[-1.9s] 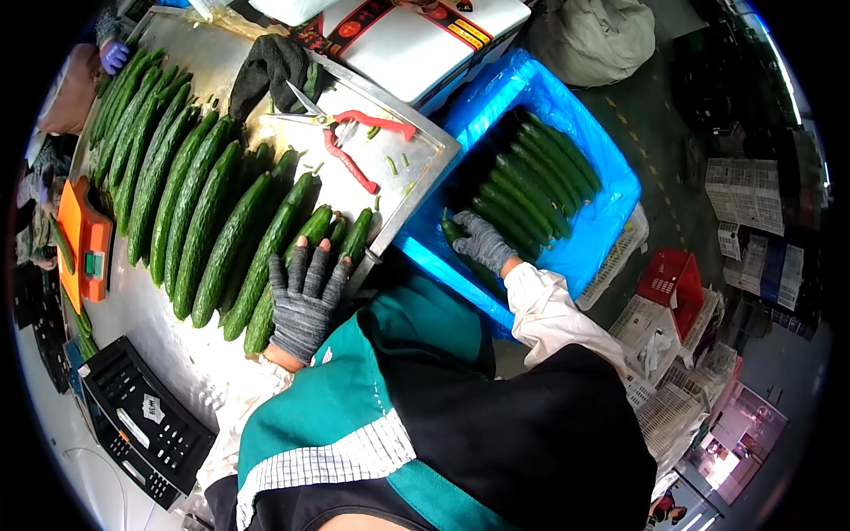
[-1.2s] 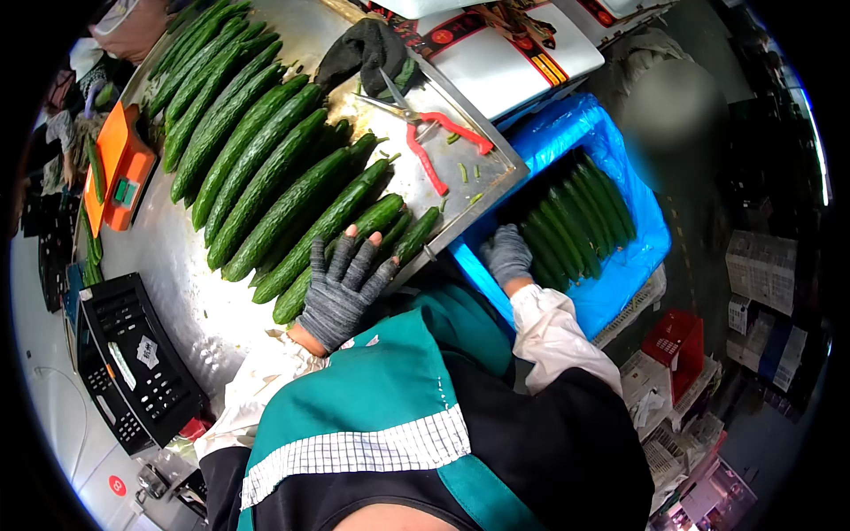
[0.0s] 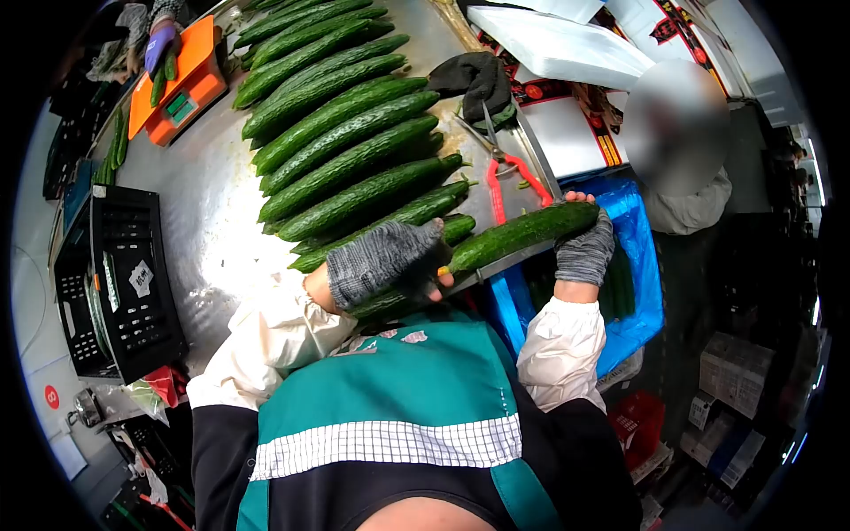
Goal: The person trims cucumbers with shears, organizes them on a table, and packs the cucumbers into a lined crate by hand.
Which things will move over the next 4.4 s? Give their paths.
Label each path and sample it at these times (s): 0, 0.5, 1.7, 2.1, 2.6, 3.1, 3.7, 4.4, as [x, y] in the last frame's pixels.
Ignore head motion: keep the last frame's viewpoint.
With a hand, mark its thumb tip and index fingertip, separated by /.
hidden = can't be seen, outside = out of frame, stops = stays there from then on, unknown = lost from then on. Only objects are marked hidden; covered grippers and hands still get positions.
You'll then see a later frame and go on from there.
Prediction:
red-handled shears: [499, 158] [499, 158] [499, 158] [499, 158] [499, 158] [499, 158] [499, 158] [523, 170]
single green cucumber: [521, 235] [486, 223] [449, 217] [428, 224] [377, 227] [378, 216] stops
left hand: [438, 236]/[443, 262] [408, 232]/[403, 264] [353, 239]/[366, 261] [307, 249]/[316, 261] [280, 271]/[287, 268] [254, 265]/[263, 261] [278, 262]/[277, 256] [264, 270]/[269, 267]
right hand: [598, 204]/[590, 197] [576, 206]/[567, 203] [548, 194]/[538, 188] [549, 193]/[538, 190] [467, 180]/[456, 178] [456, 198]/[446, 184] [545, 187]/[551, 172] [520, 197]/[534, 188]

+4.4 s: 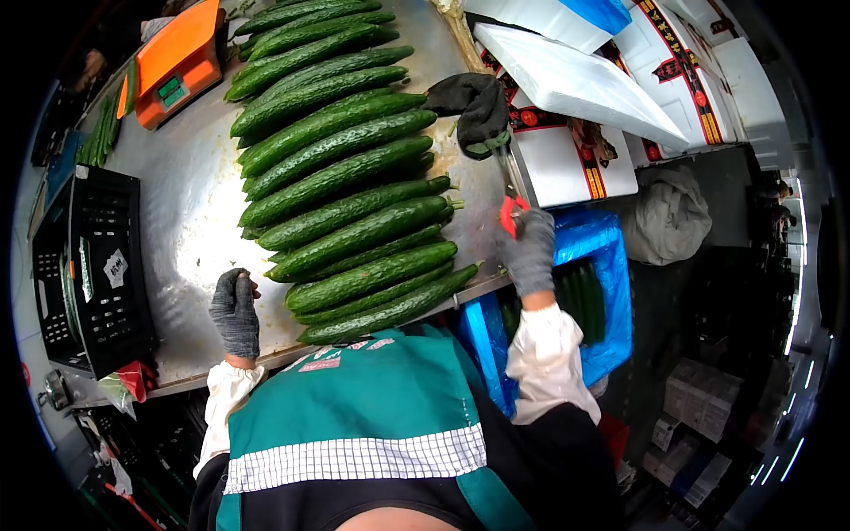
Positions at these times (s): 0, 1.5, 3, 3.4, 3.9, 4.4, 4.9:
red-handled shears: [510, 199] [452, 259] [492, 199] stops
right hand: [504, 226]/[519, 218] [442, 301]/[454, 292] [616, 377]/[614, 383] [585, 350]/[593, 345] [497, 275]/[506, 266] [493, 280]/[503, 269] [504, 299]/[517, 289]

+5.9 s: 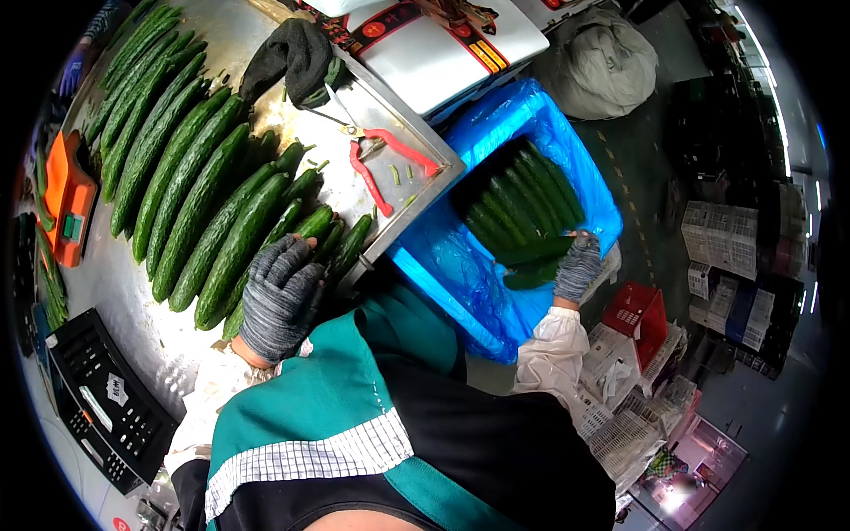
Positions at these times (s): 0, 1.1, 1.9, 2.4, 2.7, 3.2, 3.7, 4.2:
pair of green cucumbers: [537, 262] [527, 211] [432, 184] [420, 181] [431, 179] [408, 196] [401, 199] [391, 194]
left hand: [315, 286]/[318, 269] [377, 173]/[401, 172] [333, 235]/[354, 227] [314, 251]/[309, 213] [292, 240]/[291, 221] [301, 246]/[296, 243] [294, 259]/[288, 261] [267, 255]/[278, 246]
right hand: [583, 232]/[572, 234] [642, 133]/[622, 140] [550, 83]/[526, 95] [551, 86]/[525, 92] [535, 88]/[510, 98] [539, 95]/[519, 108] [563, 84]/[533, 94] [543, 74]/[515, 86]

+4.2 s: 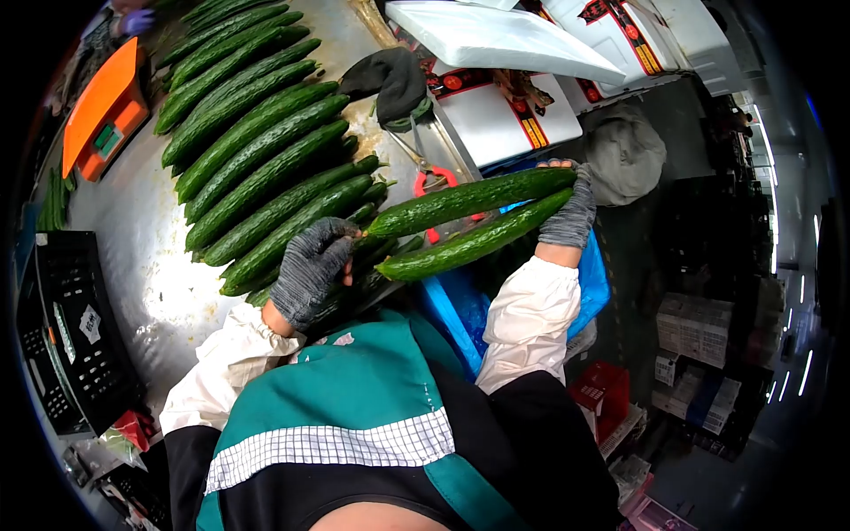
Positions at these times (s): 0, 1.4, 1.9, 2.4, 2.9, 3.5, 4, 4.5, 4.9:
red-handled shears: [425, 169] [425, 169] [425, 169] [425, 169] [425, 169] [425, 169] [425, 169] [423, 169] [467, 200]
pair of green cucumbers: [471, 220] [442, 227] [435, 226] [339, 244] [325, 240] [320, 232] stops
left hand: [351, 237]/[359, 234] [351, 291]/[354, 275] [314, 268]/[321, 279] [205, 279]/[217, 282] [239, 286]/[236, 278] [293, 270]/[295, 255] stops
right hand: [585, 162]/[566, 166] [527, 165]/[512, 170] [520, 170]/[506, 174] [425, 144]/[406, 149] [417, 162]/[398, 164] [466, 175]/[463, 163] [427, 198]/[451, 168] [417, 200]/[436, 174] [461, 226]/[475, 203]

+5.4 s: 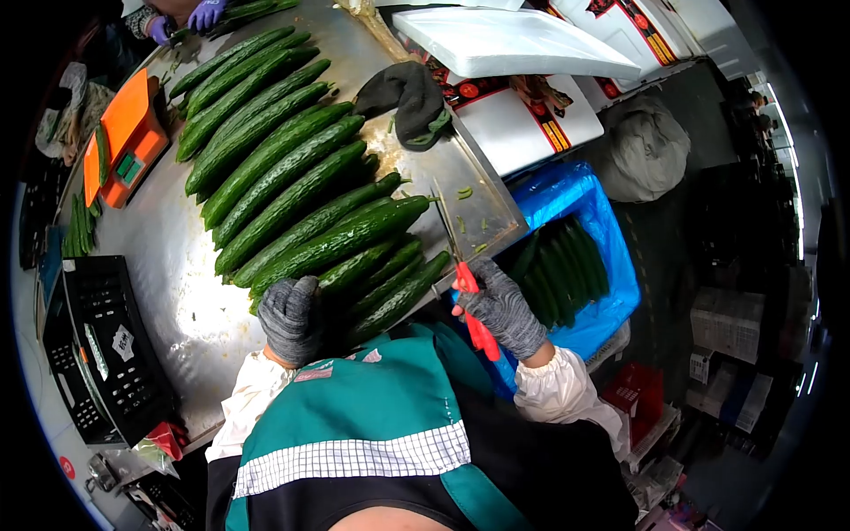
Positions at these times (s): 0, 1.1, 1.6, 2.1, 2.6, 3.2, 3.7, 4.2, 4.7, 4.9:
red-handled shears: [458, 260] [449, 253] [463, 268] [447, 263] [446, 260] [451, 186] [444, 185] stops
left hand: [314, 291]/[315, 282] [312, 288]/[316, 276] [312, 271]/[312, 263] [311, 272]/[311, 264] [310, 272]/[310, 262] [313, 276]/[310, 267] [306, 281]/[306, 270] [181, 346]/[180, 340] [247, 459]/[252, 455] [249, 443]/[249, 439]
right hand: [462, 295]/[461, 274] [449, 288]/[452, 267] [459, 304]/[466, 282] [442, 298]/[453, 280] [442, 297]/[454, 278] [452, 215]/[466, 190] [385, 259]/[326, 245] [361, 253]/[299, 252] [364, 256]/[300, 258] [367, 256]/[307, 260]

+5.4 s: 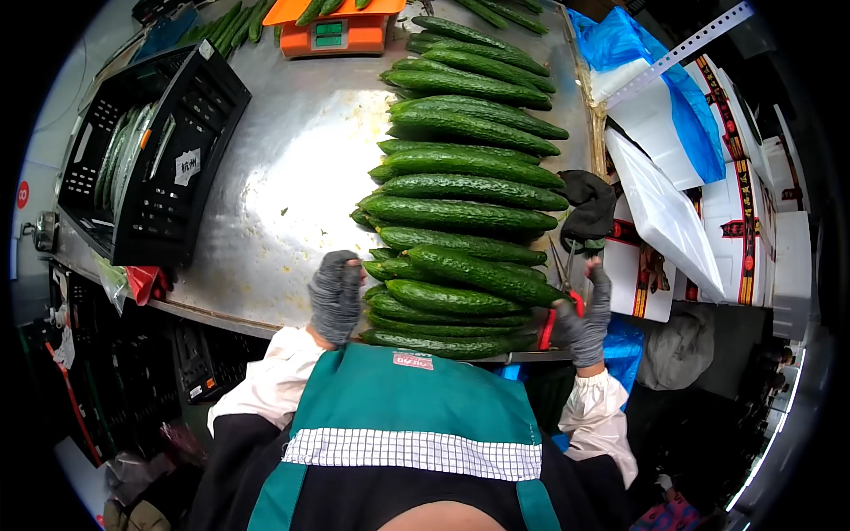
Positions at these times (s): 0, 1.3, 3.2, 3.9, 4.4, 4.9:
left hand: [353, 262]/[357, 264] [381, 266]/[380, 271] [551, 270]/[571, 251] [580, 340]/[591, 327] [428, 179]/[405, 128] [329, 143]/[328, 138]
right hand: [553, 302]/[595, 261] [561, 302]/[558, 292] [581, 254]/[570, 245] [646, 506]/[647, 507] [610, 363]/[611, 359] [601, 175]/[595, 170]

